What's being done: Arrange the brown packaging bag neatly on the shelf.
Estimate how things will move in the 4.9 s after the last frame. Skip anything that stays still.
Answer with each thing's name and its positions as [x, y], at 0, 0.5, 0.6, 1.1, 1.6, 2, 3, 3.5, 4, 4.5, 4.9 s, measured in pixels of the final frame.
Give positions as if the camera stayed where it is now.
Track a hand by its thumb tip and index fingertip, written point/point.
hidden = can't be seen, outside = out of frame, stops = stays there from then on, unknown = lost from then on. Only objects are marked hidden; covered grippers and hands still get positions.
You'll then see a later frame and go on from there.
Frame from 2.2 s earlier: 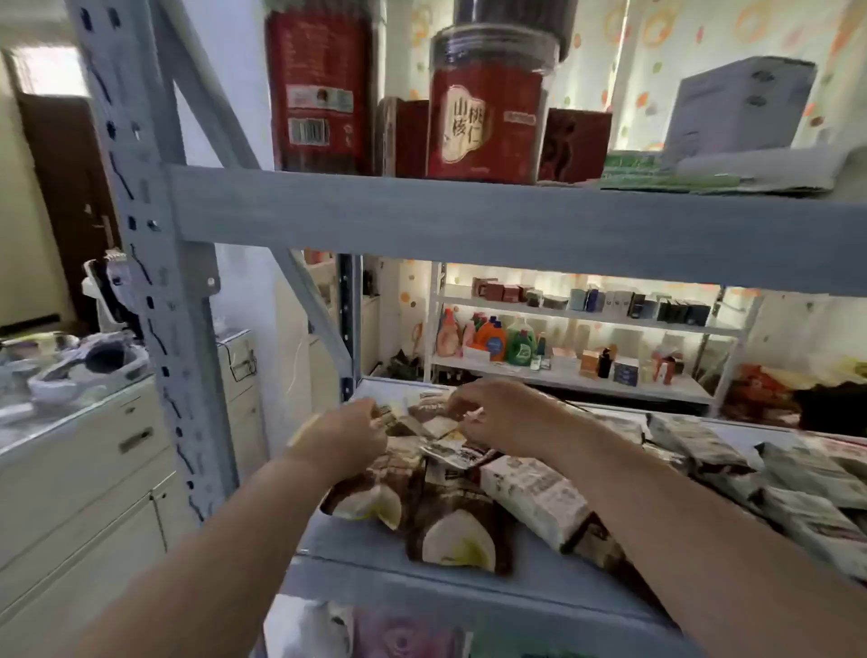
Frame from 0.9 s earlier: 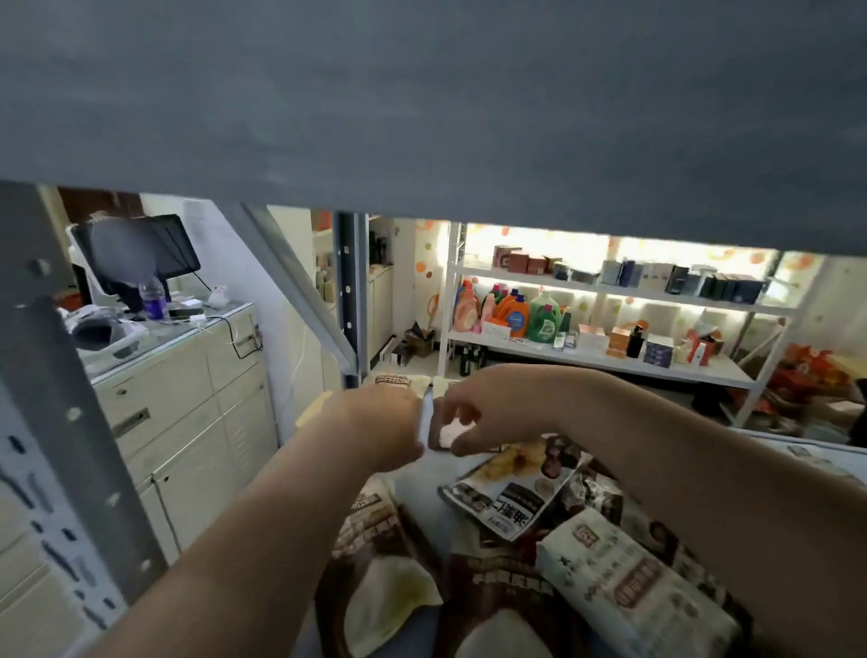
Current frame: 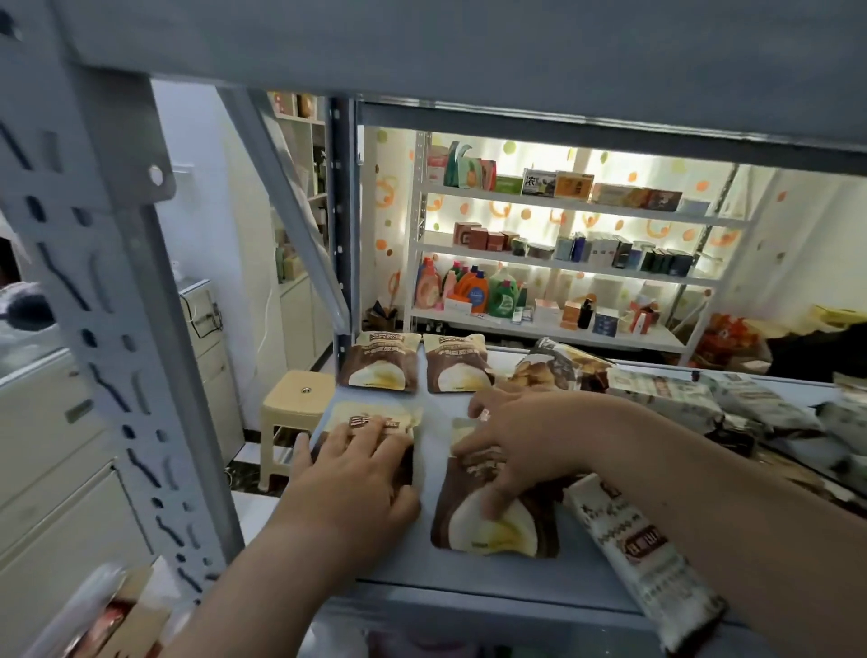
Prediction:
brown snack bag: [368, 445] [360, 429] [352, 423] [320, 424] stops
brown snack bag: [494, 499] [460, 467] stops
black chestnut pouch: [539, 373] [539, 373] [539, 373] [566, 384] [607, 345] [634, 288] [666, 322] [691, 331] [676, 315] stops
black chestnut pouch: [576, 361] [576, 361] [576, 361] [576, 361] [593, 334] [648, 305] [707, 333] [728, 335] [730, 324] stops
left hand: [411, 475]/[413, 423] [406, 454]/[408, 409] [424, 431]/[421, 390] [566, 414]/[499, 380] [548, 334]/[541, 304] [590, 261]/[592, 241] [610, 295]/[632, 288] [633, 301]/[654, 296] [628, 318]/[605, 279] [527, 384]/[525, 359] [522, 414]/[524, 389]
right hand: [480, 512]/[447, 442] [450, 456]/[420, 422] [479, 401]/[456, 378] [614, 375]/[629, 381] [617, 353]/[616, 349] [667, 311]/[674, 310] [705, 359]/[693, 342] [728, 349]/[719, 331] [766, 319]/[792, 270] [600, 399]/[575, 373] [581, 403]/[563, 390]

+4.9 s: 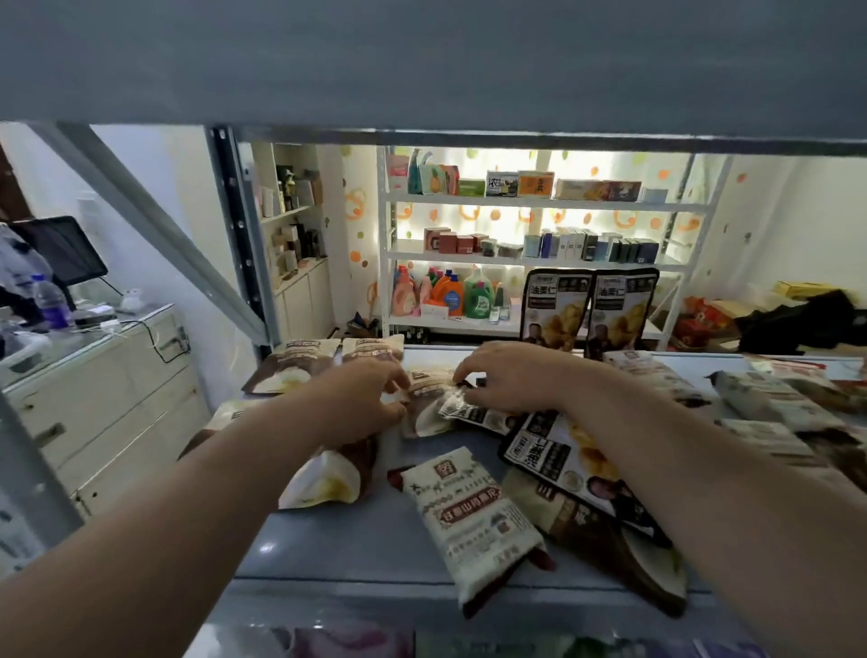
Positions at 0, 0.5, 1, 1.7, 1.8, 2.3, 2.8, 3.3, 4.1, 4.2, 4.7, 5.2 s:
black chestnut pouch: [477, 412] [486, 409] [485, 403] [505, 359] [508, 333] [523, 374] [502, 412] stops
long white snack pack: [470, 522] [470, 522] [470, 522] [470, 522] [470, 522] [470, 522] [486, 525] [458, 477] [753, 330] [740, 333] [709, 343] [705, 349]
long white snack pack: [554, 370] [554, 370] [554, 370] [554, 370] [554, 370] [541, 362] [530, 354] [538, 367] [775, 312] [773, 312] [757, 347] [747, 355]
left hand: [406, 406]/[414, 382] [430, 389]/[427, 358] [450, 403]/[438, 354] [442, 406]/[441, 352] [442, 405]/[446, 350] [457, 363]/[458, 344] [523, 597]/[492, 453] [489, 542]/[478, 432] [769, 358]/[741, 311] [759, 353]/[726, 309] [732, 361]/[699, 331] [708, 372]/[692, 345]
right hand: [463, 391]/[453, 380] [487, 399]/[484, 385] [485, 428]/[481, 387] [494, 356]/[488, 300] [508, 326]/[510, 292] [538, 344]/[548, 322] [532, 354]/[535, 352] [546, 379]/[542, 355] [756, 299]/[747, 317] [749, 296]/[738, 314] [723, 343]/[737, 331] [724, 353]/[718, 335]

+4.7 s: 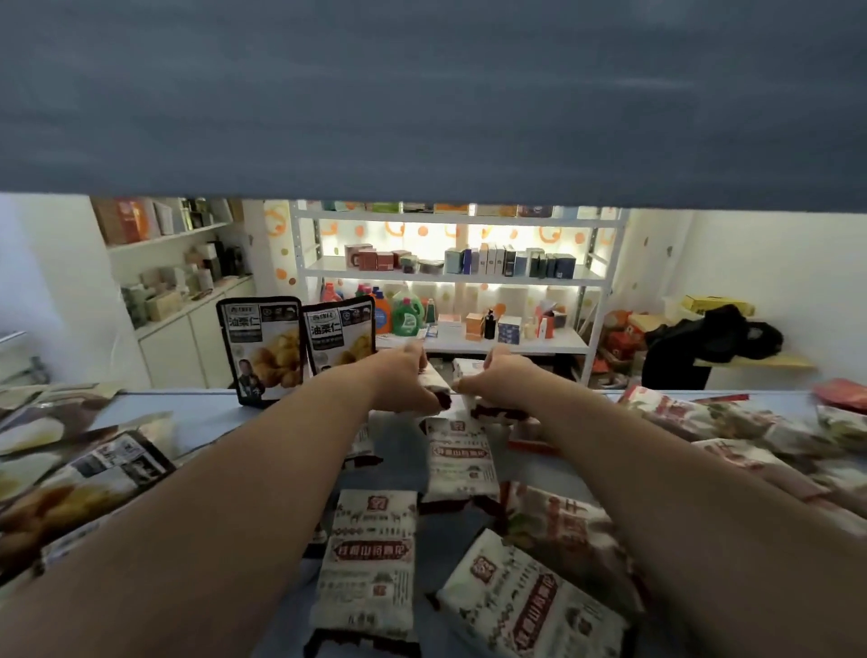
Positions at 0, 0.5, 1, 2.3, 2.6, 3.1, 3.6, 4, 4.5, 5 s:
black chestnut pouch: [340, 335] [340, 335] [340, 335] [342, 329] [326, 323] stops
black chestnut pouch: [162, 578] [162, 578] [162, 578] [162, 578] [162, 578] [135, 552] [119, 369] [166, 364] [196, 381] [217, 382]
black chestnut pouch: [235, 467] [235, 467] [235, 467] [235, 467] [235, 467] [263, 456] [279, 453] [305, 346] [318, 382] [333, 381]
long white snack pack: [428, 384] [435, 390] [414, 394] stops
left hand: [443, 405]/[431, 369] [435, 416]/[434, 384] [415, 405]/[425, 372] [163, 464]/[179, 450] [121, 498]/[124, 484] [103, 487]/[110, 470] [114, 316]/[109, 298] [174, 317]/[176, 303] [207, 338]/[213, 323] [216, 368]/[219, 331]
right hand: [450, 383]/[489, 365] [460, 393]/[472, 370] [441, 379]/[437, 357] [275, 384]/[274, 348] [197, 470]/[259, 426] [229, 478]/[272, 439] [265, 478]/[303, 438] [315, 363]/[304, 351] [329, 398]/[317, 379] [346, 399]/[339, 382]

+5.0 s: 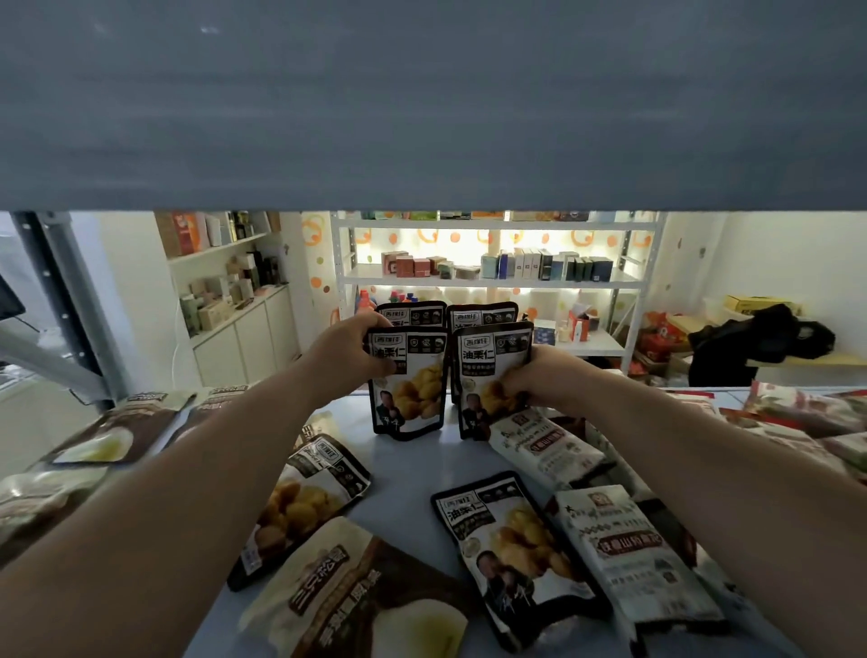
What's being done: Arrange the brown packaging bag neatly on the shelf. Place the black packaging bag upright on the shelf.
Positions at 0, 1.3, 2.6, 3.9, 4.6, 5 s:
brown snack bag: [288, 442] [288, 442] [288, 442] [288, 427] stops
brown snack bag: [359, 600] [353, 623] [385, 496] [231, 538] [211, 539] [211, 539]
black chestnut pouch: [301, 505] [307, 495] [349, 575] [349, 575] [349, 575] [396, 526]
black chestnut pouch: [519, 559] [519, 559] [519, 559] [519, 559] [519, 559] [484, 539]
left hand: [393, 368]/[392, 334] [264, 532]/[283, 502] [289, 513]/[313, 472] [210, 589]/[246, 521] [288, 590]/[307, 522] [404, 540]/[365, 522]
right hand: [508, 396]/[494, 382] [293, 628]/[340, 513] [369, 451]/[415, 395] [251, 433]/[282, 419] [429, 493]/[443, 456] [475, 557]/[498, 543]

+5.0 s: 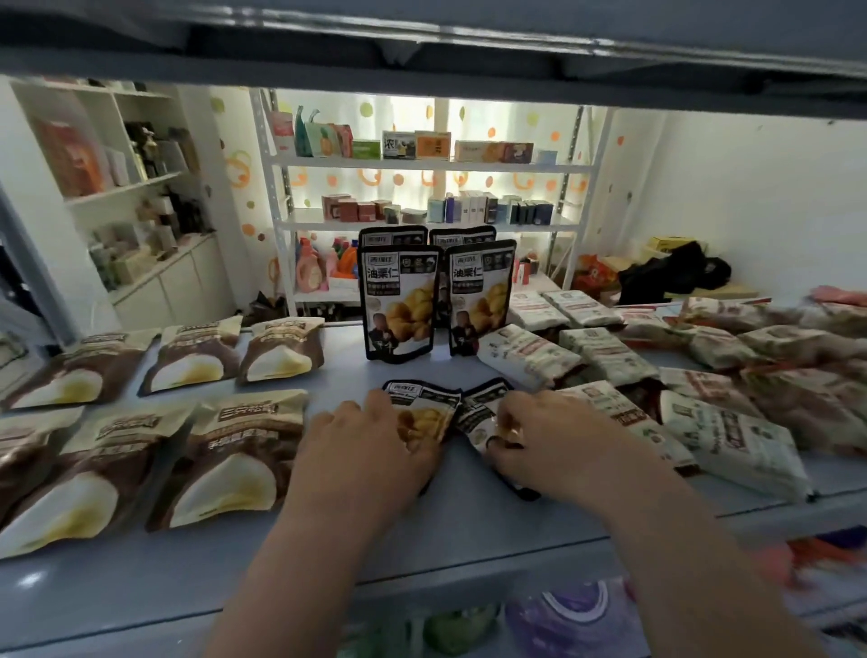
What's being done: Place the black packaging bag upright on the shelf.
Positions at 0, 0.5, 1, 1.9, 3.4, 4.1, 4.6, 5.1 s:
black chestnut pouch: [417, 421] [398, 391] [387, 358] [405, 357] stops
black chestnut pouch: [490, 427] [512, 426] [499, 344] [493, 356] stops
long white snack pack: [528, 357] [528, 357] [528, 357] [528, 357] [567, 364] [581, 354] [578, 347] [576, 355]
long white snack pack: [626, 423] [626, 423] [626, 423] [626, 423] [613, 485] [609, 491] [596, 483] [622, 454]
long white snack pack: [607, 355] [607, 355] [607, 355] [607, 355] [660, 355] [669, 353] stops
left hand: [425, 432]/[383, 424] [427, 441]/[370, 390] [399, 395]/[369, 364] [436, 366]/[380, 280] [661, 398]/[625, 366] [666, 394]/[628, 357] [656, 386]/[624, 352] [681, 403]/[633, 354]
right hand: [486, 440]/[503, 429] [473, 443]/[517, 332] [503, 354]/[503, 315] [569, 356]/[575, 293] [653, 361]/[616, 337] [556, 323]/[530, 316] [586, 314]/[569, 309] [706, 390]/[663, 357]

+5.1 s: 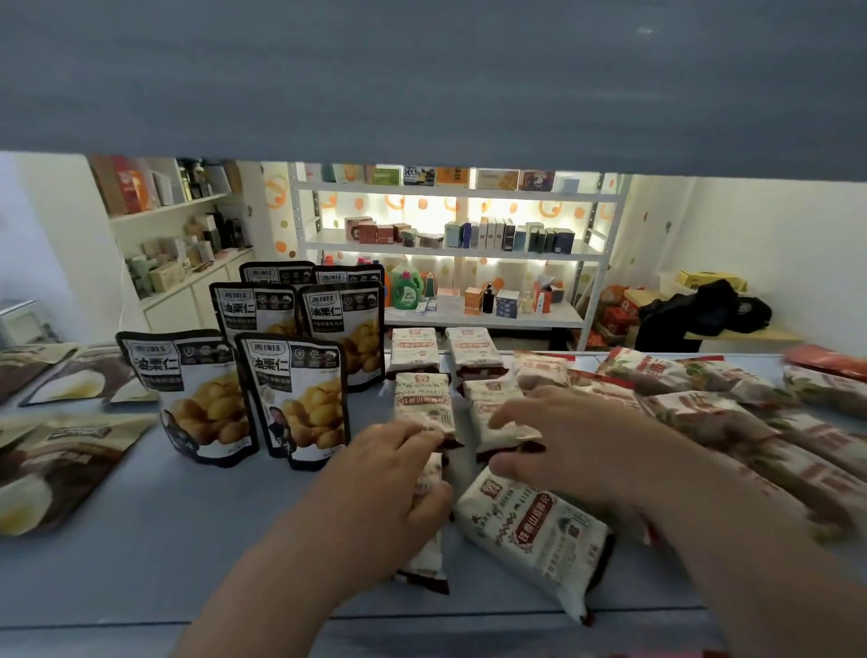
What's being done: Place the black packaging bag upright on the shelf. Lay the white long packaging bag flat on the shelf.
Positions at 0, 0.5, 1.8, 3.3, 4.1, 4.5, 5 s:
long white snack pack: [424, 522] [424, 511] [419, 517] [473, 527] stops
long white snack pack: [535, 536] [511, 521] [500, 530] hidden hidden hidden [532, 565]
red and white dried longan bag: [542, 370] [542, 370] [542, 370] [564, 379] [554, 376] [547, 371] [604, 371]
red and white dried longan bag: [603, 391] [603, 391] [603, 391] [626, 406] [622, 377] [602, 376] [665, 378]
left hand: [449, 477]/[444, 413] [463, 581]/[443, 463] [450, 558]/[447, 459] [555, 406]/[570, 358] [573, 394]/[552, 356] [567, 389]/[552, 350] [648, 433]/[629, 391]
right hand: [482, 465]/[477, 419] [480, 518]/[517, 457] [496, 531]/[472, 464] [634, 439]/[601, 383] [614, 397]/[593, 355] [600, 401]/[581, 355] [695, 460]/[648, 398]

